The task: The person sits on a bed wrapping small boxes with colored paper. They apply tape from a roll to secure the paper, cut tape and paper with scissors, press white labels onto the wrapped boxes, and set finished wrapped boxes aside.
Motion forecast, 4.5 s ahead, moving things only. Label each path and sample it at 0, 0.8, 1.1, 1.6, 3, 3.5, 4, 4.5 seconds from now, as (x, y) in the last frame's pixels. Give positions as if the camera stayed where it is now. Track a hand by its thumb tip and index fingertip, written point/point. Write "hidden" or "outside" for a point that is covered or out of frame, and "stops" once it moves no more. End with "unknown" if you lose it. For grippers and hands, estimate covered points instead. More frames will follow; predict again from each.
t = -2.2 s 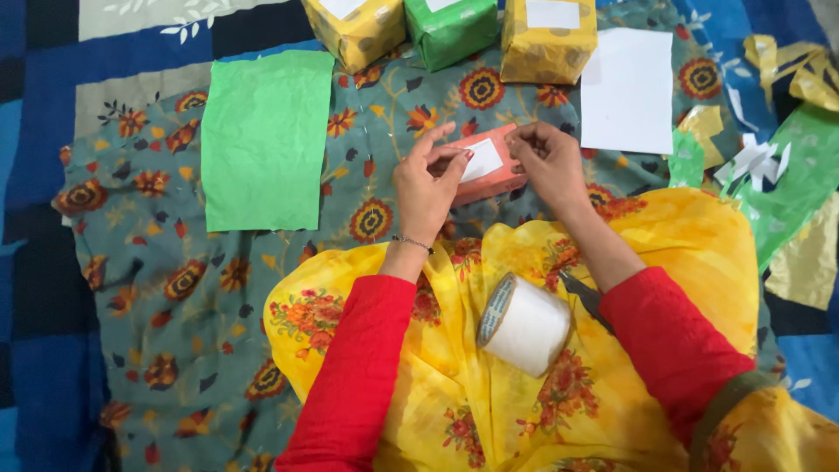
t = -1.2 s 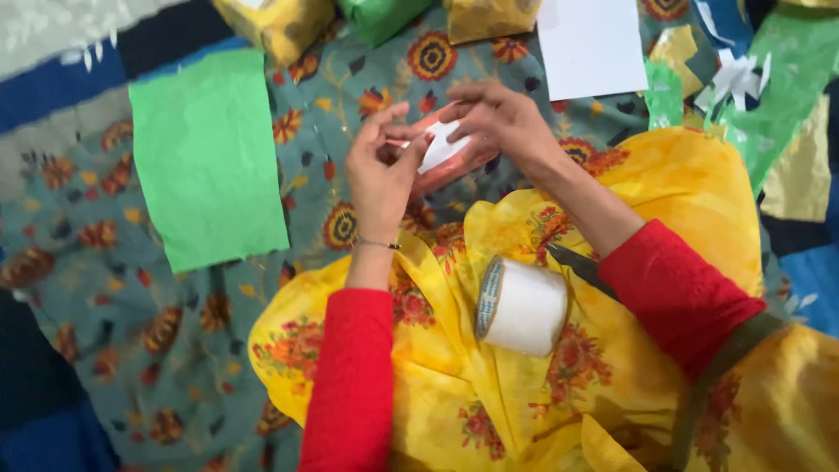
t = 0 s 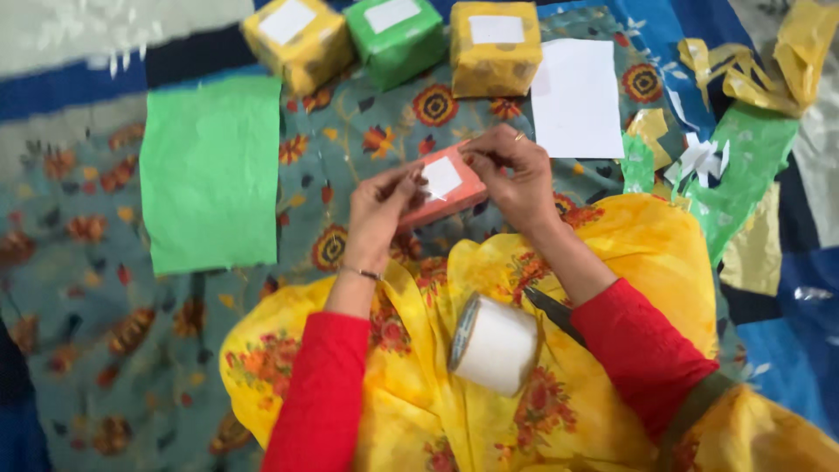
strip of clear tape: (444, 168) (431, 164) (432, 161) (437, 172) (440, 184) stops
left hand: (412, 181)/(419, 170) (403, 170)/(370, 138) (397, 166)/(377, 137) (410, 183)/(393, 158) (423, 193)/(395, 158) (425, 196)/(400, 160) stops
right hand: (475, 158)/(470, 153) (466, 158)/(463, 155) (466, 159)/(462, 157) (464, 160)/(462, 151) (458, 173)/(469, 139) stops

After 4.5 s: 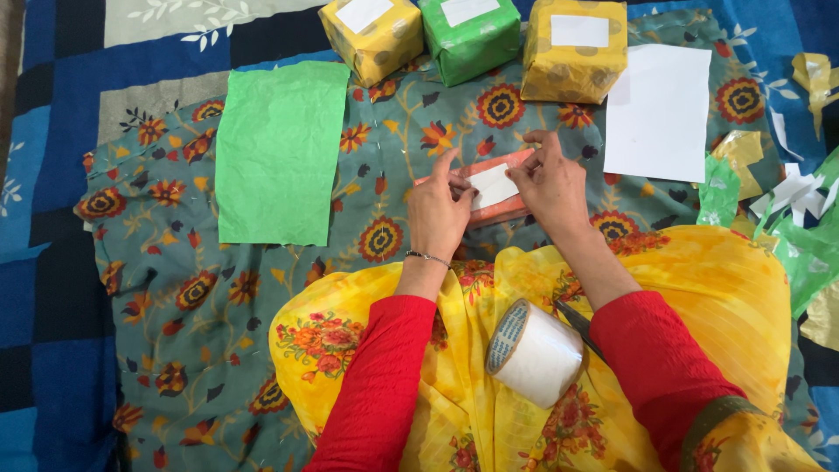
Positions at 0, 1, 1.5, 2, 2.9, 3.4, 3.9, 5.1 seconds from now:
roll of clear tape: (535, 353) (535, 353) (535, 353) (535, 353) (535, 353) (535, 353) (551, 361) (601, 374)
left hand: (473, 191)/(456, 148) (466, 189)/(423, 144) (468, 192)/(424, 145) (469, 182)/(458, 156) (532, 226)/(536, 219) (584, 343)/(566, 277) (562, 408)/(536, 317) outside/(567, 378)
right hand: (511, 170)/(531, 138) (509, 174)/(532, 140) (506, 176)/(531, 141) (520, 164)/(528, 136) (604, 242)/(620, 195) outside outside outside/(685, 358)

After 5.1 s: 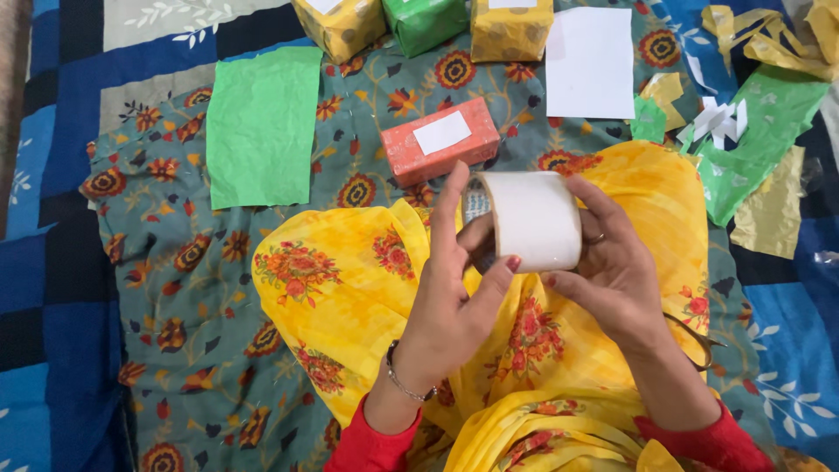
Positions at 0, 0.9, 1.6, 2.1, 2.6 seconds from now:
roll of clear tape: (520, 222) (507, 238) (508, 236) (500, 229) (491, 229)
left hand: (514, 263)/(461, 165) (539, 277)/(534, 250) (528, 272)/(529, 252) (520, 274)/(527, 250) (527, 285)/(526, 272)
right hand: (548, 281)/(572, 182) (546, 282)/(554, 189) (543, 276)/(553, 187) (547, 261)/(548, 211) (569, 248)/(572, 236)

